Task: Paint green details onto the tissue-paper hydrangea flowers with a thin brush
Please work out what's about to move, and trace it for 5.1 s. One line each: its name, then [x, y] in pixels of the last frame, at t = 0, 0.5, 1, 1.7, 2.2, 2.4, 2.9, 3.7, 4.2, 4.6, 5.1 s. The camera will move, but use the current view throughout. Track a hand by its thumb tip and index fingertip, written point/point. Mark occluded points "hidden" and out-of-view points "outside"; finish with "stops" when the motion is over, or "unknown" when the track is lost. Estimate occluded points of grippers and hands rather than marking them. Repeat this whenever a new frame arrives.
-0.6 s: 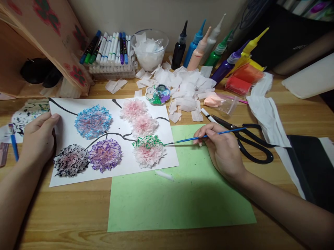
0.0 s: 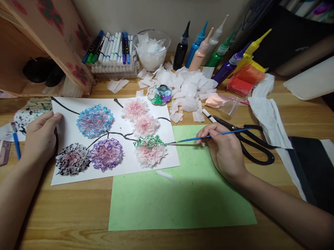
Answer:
thin blue paintbrush: [207, 137] [207, 137] [208, 135] [184, 79] [199, 91] [214, 109] [198, 134] stops
white sheet with tissue-paper flowers: [115, 138] [115, 138] [116, 138] [123, 134] [118, 130] [111, 136] stops
left hand: [66, 114]/[54, 126] [63, 112]/[53, 127] [63, 114]/[55, 127] [58, 117]/[65, 119] [15, 112]/[29, 101] [142, 205]/[157, 175] [208, 199]/[198, 159] [203, 192]/[196, 157] [202, 191]/[197, 157] unknown
right hand: [207, 129]/[203, 137] [207, 129]/[202, 137] [212, 126]/[207, 135] [179, 71]/[173, 89] [215, 79]/[200, 90] [212, 107]/[204, 107] [202, 122]/[197, 134] [195, 125]/[191, 136] [198, 122]/[196, 133] stops

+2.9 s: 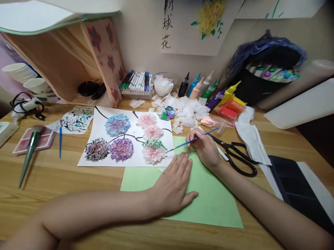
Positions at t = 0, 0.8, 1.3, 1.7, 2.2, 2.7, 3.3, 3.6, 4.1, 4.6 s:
thin blue paintbrush: [193, 140] [192, 140] [195, 139] [194, 140] [194, 140] [194, 140] [195, 139] [195, 140] [202, 122] [189, 110]
left hand: [200, 195]/[194, 162] [197, 189]/[193, 161] [196, 188]/[193, 161] unknown
right hand: [196, 131]/[192, 140] [192, 134]/[188, 142] [194, 132]/[192, 140] [193, 132]/[190, 140] [193, 132]/[190, 140] [193, 133]/[189, 140] [195, 132]/[191, 140] [194, 132]/[191, 140] [200, 116]/[193, 121] [184, 104]/[179, 112]

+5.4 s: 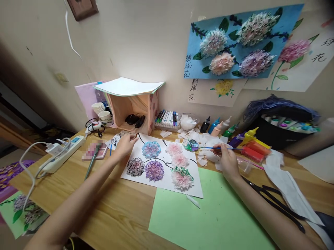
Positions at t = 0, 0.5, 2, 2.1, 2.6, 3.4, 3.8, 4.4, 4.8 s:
thin blue paintbrush: [219, 149] [215, 148] [206, 140] [207, 140] [208, 157] [212, 158] [210, 159] stops
white sheet with tissue-paper flowers: [161, 163] [159, 157] [155, 150] stops
left hand: [138, 138]/[137, 138] [139, 137]/[136, 139] [214, 200]/[208, 175] [215, 202]/[208, 176] [214, 199]/[212, 179] stops
right hand: [222, 143]/[214, 148] [221, 145]/[213, 148] [206, 136]/[201, 140] [209, 136]/[203, 140] [214, 148]/[208, 157] [218, 153]/[209, 160] [214, 155]/[205, 162] [215, 152]/[207, 159] [213, 154]/[205, 161]

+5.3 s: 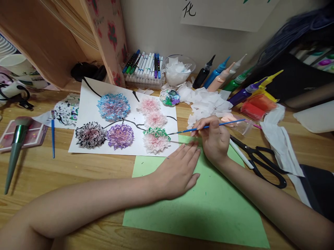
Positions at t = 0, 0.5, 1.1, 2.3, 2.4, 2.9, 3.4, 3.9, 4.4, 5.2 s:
thin blue paintbrush: [206, 128] [204, 127] [201, 129] [199, 103] [194, 103] [198, 102] [198, 104] [198, 105] [203, 126] [204, 136]
right hand: [216, 119]/[199, 129] [215, 117]/[199, 129] [211, 119]/[197, 130] [201, 98]/[189, 104] [194, 100]/[184, 106] [198, 98]/[187, 103] [197, 99]/[187, 104] [200, 101]/[191, 104] [208, 124]/[205, 124] [204, 133]/[201, 136]

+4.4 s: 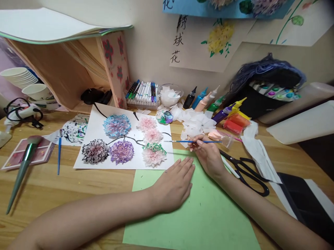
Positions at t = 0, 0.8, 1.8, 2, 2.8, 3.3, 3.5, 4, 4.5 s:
thin blue paintbrush: [193, 142] [195, 149] [195, 151] [195, 151] [194, 152] stops
right hand: [197, 139]/[195, 140] [194, 147]/[193, 150] [195, 148]/[194, 150] [195, 148]/[194, 151] [193, 149]/[192, 152] [193, 150]/[192, 153] [194, 149]/[193, 153] [194, 150]/[193, 153] [191, 151]/[190, 155]

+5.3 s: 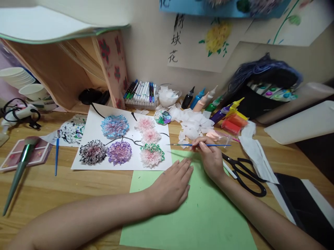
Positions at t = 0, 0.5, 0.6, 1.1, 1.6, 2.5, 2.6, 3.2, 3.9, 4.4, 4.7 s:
thin blue paintbrush: [199, 145] [182, 115] [180, 116] [195, 146] [192, 155] [191, 159] [191, 160] [195, 164] [195, 156] stops
left hand: [190, 186]/[194, 168] [192, 198]/[195, 176] [192, 197]/[195, 175] [193, 198]/[195, 175] stops
right hand: [201, 141]/[195, 145] [177, 112]/[173, 120] [176, 113]/[172, 120] [196, 141]/[193, 147] [194, 150]/[187, 158] [191, 156]/[186, 164] [190, 157]/[185, 165] [191, 162]/[184, 168] [193, 153]/[186, 160] stops

